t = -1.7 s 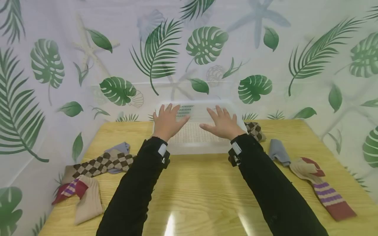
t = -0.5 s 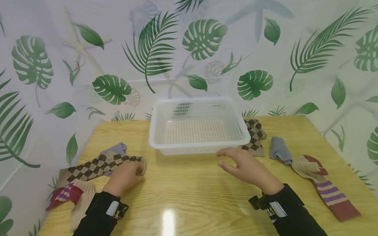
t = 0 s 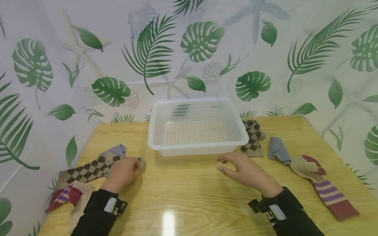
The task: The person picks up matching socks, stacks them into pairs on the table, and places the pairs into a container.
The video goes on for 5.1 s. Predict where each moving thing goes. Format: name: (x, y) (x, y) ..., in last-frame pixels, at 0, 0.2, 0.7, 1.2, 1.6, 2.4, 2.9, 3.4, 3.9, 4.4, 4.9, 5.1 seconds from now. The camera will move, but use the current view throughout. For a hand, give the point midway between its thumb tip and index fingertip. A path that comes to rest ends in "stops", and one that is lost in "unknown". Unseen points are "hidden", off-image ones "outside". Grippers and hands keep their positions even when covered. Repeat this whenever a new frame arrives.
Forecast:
brown argyle sock: (94, 169) (87, 172) (119, 153) (165, 161) (206, 166) (206, 171) (210, 180) (207, 183) stops
left hand: (148, 165) (141, 155) (133, 136) (169, 137) (205, 140) (181, 149) (182, 164) (174, 180) (172, 187) (179, 182) (177, 183) (176, 184)
right hand: (221, 160) (221, 160) (221, 163) (217, 169) (208, 171) (227, 175) (223, 172) (221, 173) (222, 174) (227, 187) (231, 189) (231, 189)

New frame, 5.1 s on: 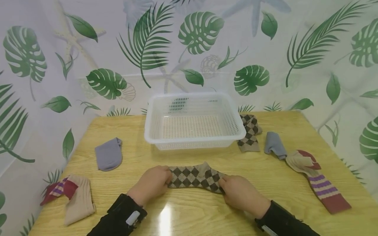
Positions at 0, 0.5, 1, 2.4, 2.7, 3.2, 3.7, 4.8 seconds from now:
left hand: (173, 178) (172, 177) (172, 176) (174, 162) (171, 161) (181, 162) (194, 186) (187, 181)
right hand: (227, 183) (230, 185) (229, 179) (227, 167) (230, 165) (229, 164) (220, 186) (225, 179)

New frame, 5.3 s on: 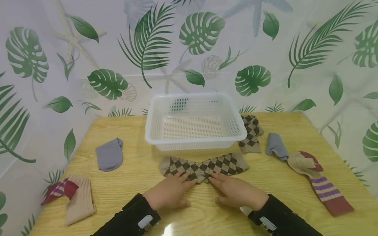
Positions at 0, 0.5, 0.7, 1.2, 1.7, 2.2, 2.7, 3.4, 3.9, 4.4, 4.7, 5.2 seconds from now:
brown argyle sock: (202, 170) (202, 171) (202, 173) (205, 179) (201, 183) stops
brown argyle sock: (251, 133) (251, 133) (251, 133) (251, 133) (251, 133) (247, 135) (257, 125) (220, 143) (210, 150) (204, 166) (207, 170) (205, 174)
left hand: (200, 185) (194, 182) (194, 185) (196, 191) (195, 184) (197, 181) (198, 182) (202, 162) (192, 166) (176, 159) (172, 159) (172, 163)
right hand: (216, 183) (219, 179) (219, 182) (225, 176) (258, 129) (252, 130) (265, 116) (248, 131) (242, 140) (238, 154) (234, 160) (236, 161)

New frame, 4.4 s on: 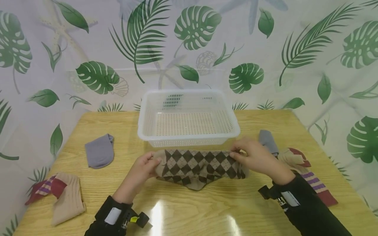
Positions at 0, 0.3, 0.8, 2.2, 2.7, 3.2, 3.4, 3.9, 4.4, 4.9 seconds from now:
brown argyle sock: (200, 163) (201, 167) (200, 170) (199, 170) (198, 173) stops
left hand: (170, 156) (166, 156) (165, 160) (165, 161) (165, 164) (165, 166) (167, 167) (193, 180) (193, 190) (193, 187)
right hand: (232, 151) (228, 156) (229, 158) (244, 162) (241, 159) (238, 158) (238, 157) (210, 175) (207, 188) (208, 187)

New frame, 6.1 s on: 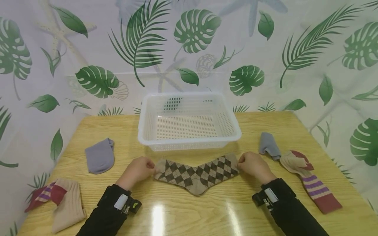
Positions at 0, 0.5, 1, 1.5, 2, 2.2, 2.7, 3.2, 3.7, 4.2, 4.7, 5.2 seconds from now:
brown argyle sock: (197, 178) (197, 179) (198, 178) (192, 164) (192, 133) (192, 121) (189, 122) (189, 124) (189, 130) (186, 129) stops
left hand: (165, 166) (167, 168) (168, 162) (164, 146) (168, 113) (169, 104) (168, 113) (167, 117) (173, 122) (169, 121) (113, 164) (85, 184)
right hand: (240, 162) (241, 162) (241, 160) (238, 145) (236, 114) (230, 103) (223, 110) (223, 116) (219, 121) (220, 119) (235, 152) (251, 166)

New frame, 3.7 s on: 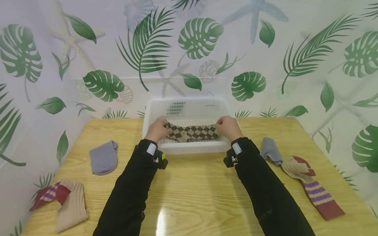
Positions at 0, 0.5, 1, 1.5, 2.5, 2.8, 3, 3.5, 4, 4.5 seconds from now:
beige sock with purple stripes and red toe: (70, 195) (70, 195) (70, 195) (75, 196) (165, 186) (190, 184) (195, 185) (191, 178) (189, 178) (196, 180)
left hand: (175, 125) (172, 124) (117, 166) (88, 185) (172, 181) (191, 181) (194, 182) (209, 203) (207, 209) (185, 192)
right hand: (220, 125) (222, 123) (236, 155) (252, 169) (240, 180) (234, 181) (226, 181) (200, 169) (199, 172) (214, 174)

